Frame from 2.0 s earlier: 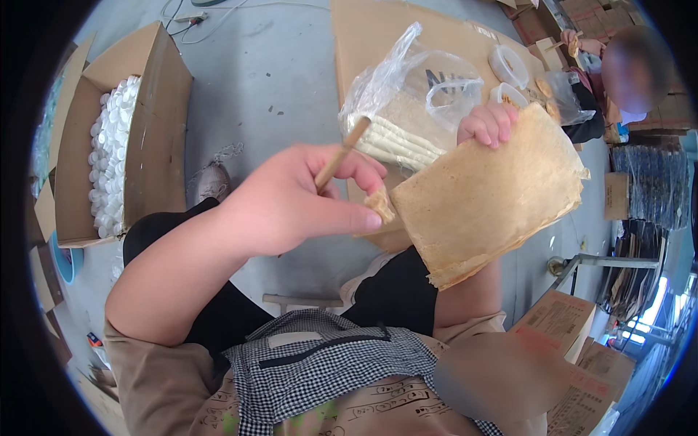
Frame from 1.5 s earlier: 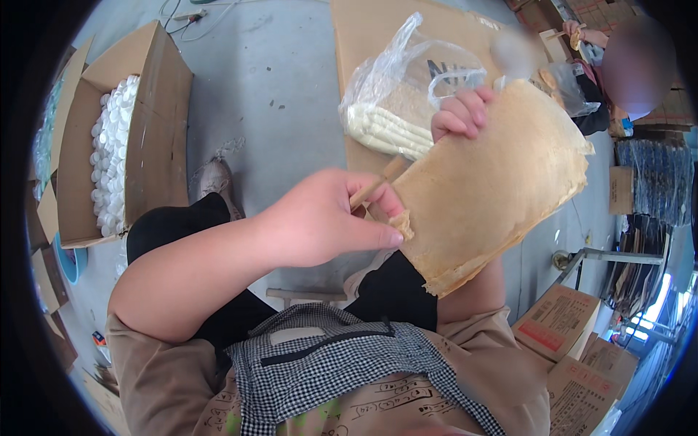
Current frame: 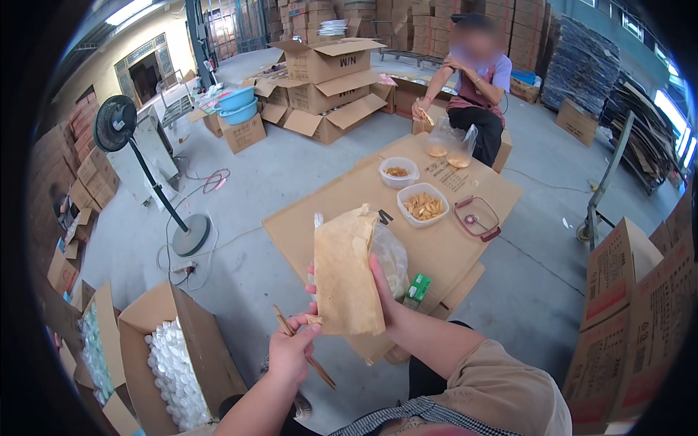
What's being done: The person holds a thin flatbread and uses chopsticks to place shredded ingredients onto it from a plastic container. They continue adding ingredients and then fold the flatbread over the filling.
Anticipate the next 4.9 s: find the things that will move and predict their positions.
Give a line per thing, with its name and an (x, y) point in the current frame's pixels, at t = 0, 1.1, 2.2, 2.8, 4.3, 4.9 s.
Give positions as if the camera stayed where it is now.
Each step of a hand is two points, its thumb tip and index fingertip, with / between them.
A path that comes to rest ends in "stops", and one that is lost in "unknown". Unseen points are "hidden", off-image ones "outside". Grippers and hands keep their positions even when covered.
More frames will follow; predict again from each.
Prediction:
thin folded flatbread: (347, 275) (331, 290) (324, 300) (322, 301) (308, 342) (304, 348)
pair of wooden chopsticks: (304, 349) (255, 413) (279, 353) (286, 338) (245, 324) (242, 305)
small scrap of flatbread: (314, 320) (304, 413) hidden hidden hidden hidden
left hand: (316, 326)/(315, 320) (287, 417)/(308, 406) (294, 342)/(294, 337) (321, 334)/(326, 308) (269, 320)/(275, 311) (264, 317)/(270, 304)
right hand: (373, 251)/(321, 260) (363, 252)/(303, 279) (362, 260)/(297, 285) (356, 277)/(308, 297) (333, 316)/(298, 352) (326, 340)/(301, 354)

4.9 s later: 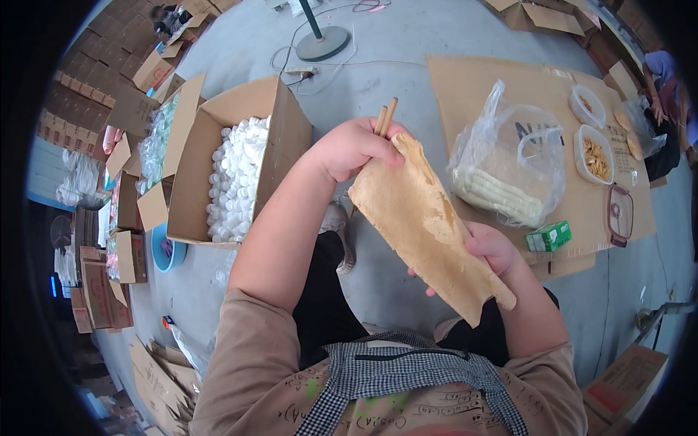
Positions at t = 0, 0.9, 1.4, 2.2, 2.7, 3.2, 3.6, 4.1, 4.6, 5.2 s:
thin folded flatbread: (428, 227) (497, 177) (487, 191) (478, 203) (474, 205) (471, 210) (469, 212) (468, 188) (453, 154) (446, 144)
pair of wooden chopsticks: (378, 131) (433, 198) (441, 212) (439, 210) (440, 209) (440, 210) (439, 212) (438, 195) (426, 170) (414, 171)
left hand: (400, 161)/(415, 148) (472, 217)/(465, 212) (465, 230)/(464, 221) (459, 230)/(457, 225) (464, 227)/(461, 221) (459, 233)/(457, 226) (457, 234)/(455, 227) (462, 216)/(460, 207) (457, 178)/(453, 175) (448, 160)/(443, 156)
right hand: (469, 240)/(414, 229) (508, 179)/(493, 157) (514, 171)/(498, 159) (518, 166)/(487, 155) (510, 169)/(492, 159) (526, 163)/(506, 154) (522, 165)/(509, 156) (483, 176)/(469, 169) (463, 187)/(451, 176) (445, 202)/(436, 198)

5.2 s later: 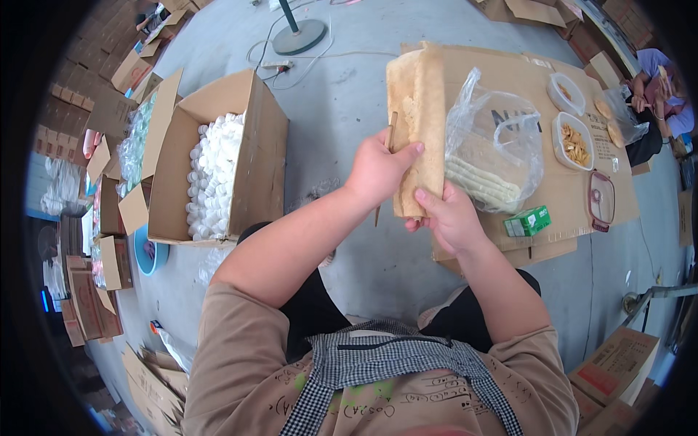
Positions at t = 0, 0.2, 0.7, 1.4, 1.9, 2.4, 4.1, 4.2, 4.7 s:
thin folded flatbread: (418, 131) (419, 134) (458, 195) (474, 188) (536, 230) (556, 221) (556, 194) (557, 191) (564, 193)
pair of wooden chopsticks: (386, 158) (386, 163) (430, 199) (423, 158) (406, 113) (565, 115) (555, 98) (562, 98) (571, 107)
clump of brown stir-fried filling: hidden hidden hidden hidden hidden hidden (582, 138) (589, 141) (600, 168)
left hand: (421, 147)/(416, 143) (424, 153)/(421, 146) (444, 217)/(441, 206) (451, 162)/(448, 162) (369, 73)/(383, 103) (569, 106)/(569, 110) (542, 72)/(548, 82) (545, 64)/(552, 76) (564, 72)/(569, 86)
right hand: (418, 188)/(409, 185) (430, 178)/(415, 172) (508, 151)/(489, 139) (508, 176)/(473, 153) (579, 225)/(546, 193) (581, 220)/(556, 190) (589, 203)/(567, 173) (590, 205)/(571, 175) (595, 202)/(577, 170)

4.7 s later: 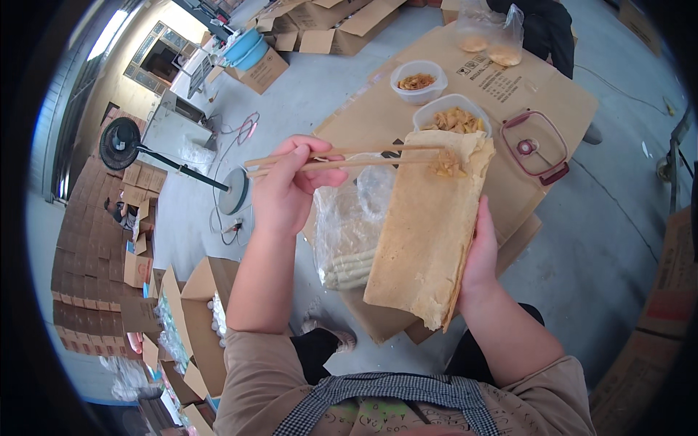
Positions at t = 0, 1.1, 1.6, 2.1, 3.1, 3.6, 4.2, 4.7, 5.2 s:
thin folded flatbread: (430, 229) (428, 232) (428, 217) (430, 213) (435, 204) (428, 206) (418, 209) (430, 202) (427, 206)
pair of wooden chopsticks: (344, 159) (324, 131) (382, 69) (388, 70) (360, 70) (376, 72) (375, 75) (358, 91) (363, 74)
clump of brown stir-fried filling: (447, 166) (454, 174) (450, 162) (453, 160) (460, 154) (452, 156) (441, 158) (454, 154) (452, 155)
left hand: (298, 148)/(321, 146) (291, 128)/(308, 123) (378, 59)/(382, 64) (384, 59)/(386, 66) (330, 68)/(340, 70) (368, 62)/(374, 67) (366, 65)/(372, 69) (325, 82)/(336, 85) (341, 65)/(350, 67)
right hand: (483, 197)/(434, 186) (483, 196)/(436, 186) (476, 184)/(438, 177) unknown

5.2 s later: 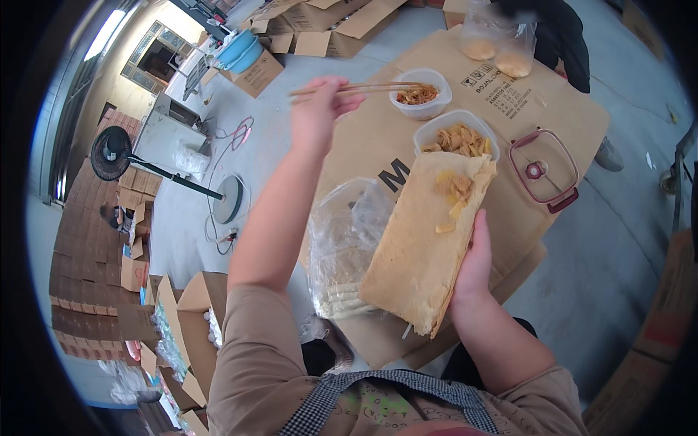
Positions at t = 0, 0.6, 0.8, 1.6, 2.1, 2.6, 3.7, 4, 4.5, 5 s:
pair of wooden chopsticks: (358, 89) (388, 82) (382, 81) (363, 145) (363, 88) (382, 85) (357, 95) (369, 90) (373, 92) (356, 98)
left hand: (333, 80)/(343, 82) (383, 74)/(388, 78) (376, 72)/(382, 78) (324, 120)/(338, 128) (353, 79)/(360, 81) (375, 75)/(379, 81) (345, 88)/(352, 88) (362, 82)/(367, 85) (365, 84)/(372, 86) (339, 92)/(346, 92)

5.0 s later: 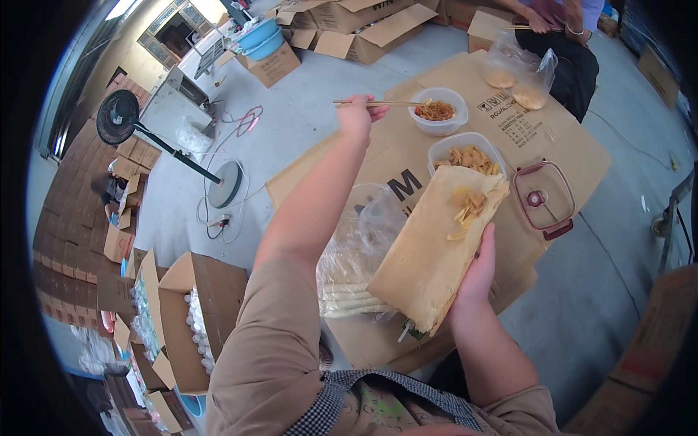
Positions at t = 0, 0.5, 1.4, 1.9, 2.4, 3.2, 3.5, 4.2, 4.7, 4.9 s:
thin folded flatbread: (438, 249) (453, 232) (445, 268) (437, 264) (434, 252) (433, 253) (433, 255) (435, 260) (443, 258) (438, 266)
pair of wooden chopsticks: (378, 104) (380, 196) (332, 281) (354, 128) (411, 97) (420, 109) (414, 104) (382, 96) (363, 203) (357, 228)
clump of brown stir-fried filling: (471, 201) (487, 192) (480, 211) (471, 213) (466, 202) (464, 203) (466, 204) (470, 207) (480, 208) (478, 211)
left hand: (363, 95)/(369, 97) (338, 180)/(352, 184) (299, 266)/(320, 271) (336, 117)/(347, 120) (411, 91)/(411, 94) (422, 109)/(421, 107) (420, 101)/(418, 102) (367, 87)/(374, 90) (315, 175)/(332, 184) (307, 207)/(326, 213)
right hand: (490, 225)/(453, 209) (504, 215)/(473, 193) (506, 246)/(465, 221) (492, 240)/(455, 220) (488, 228)/(451, 211) (486, 231)/(448, 214) unknown

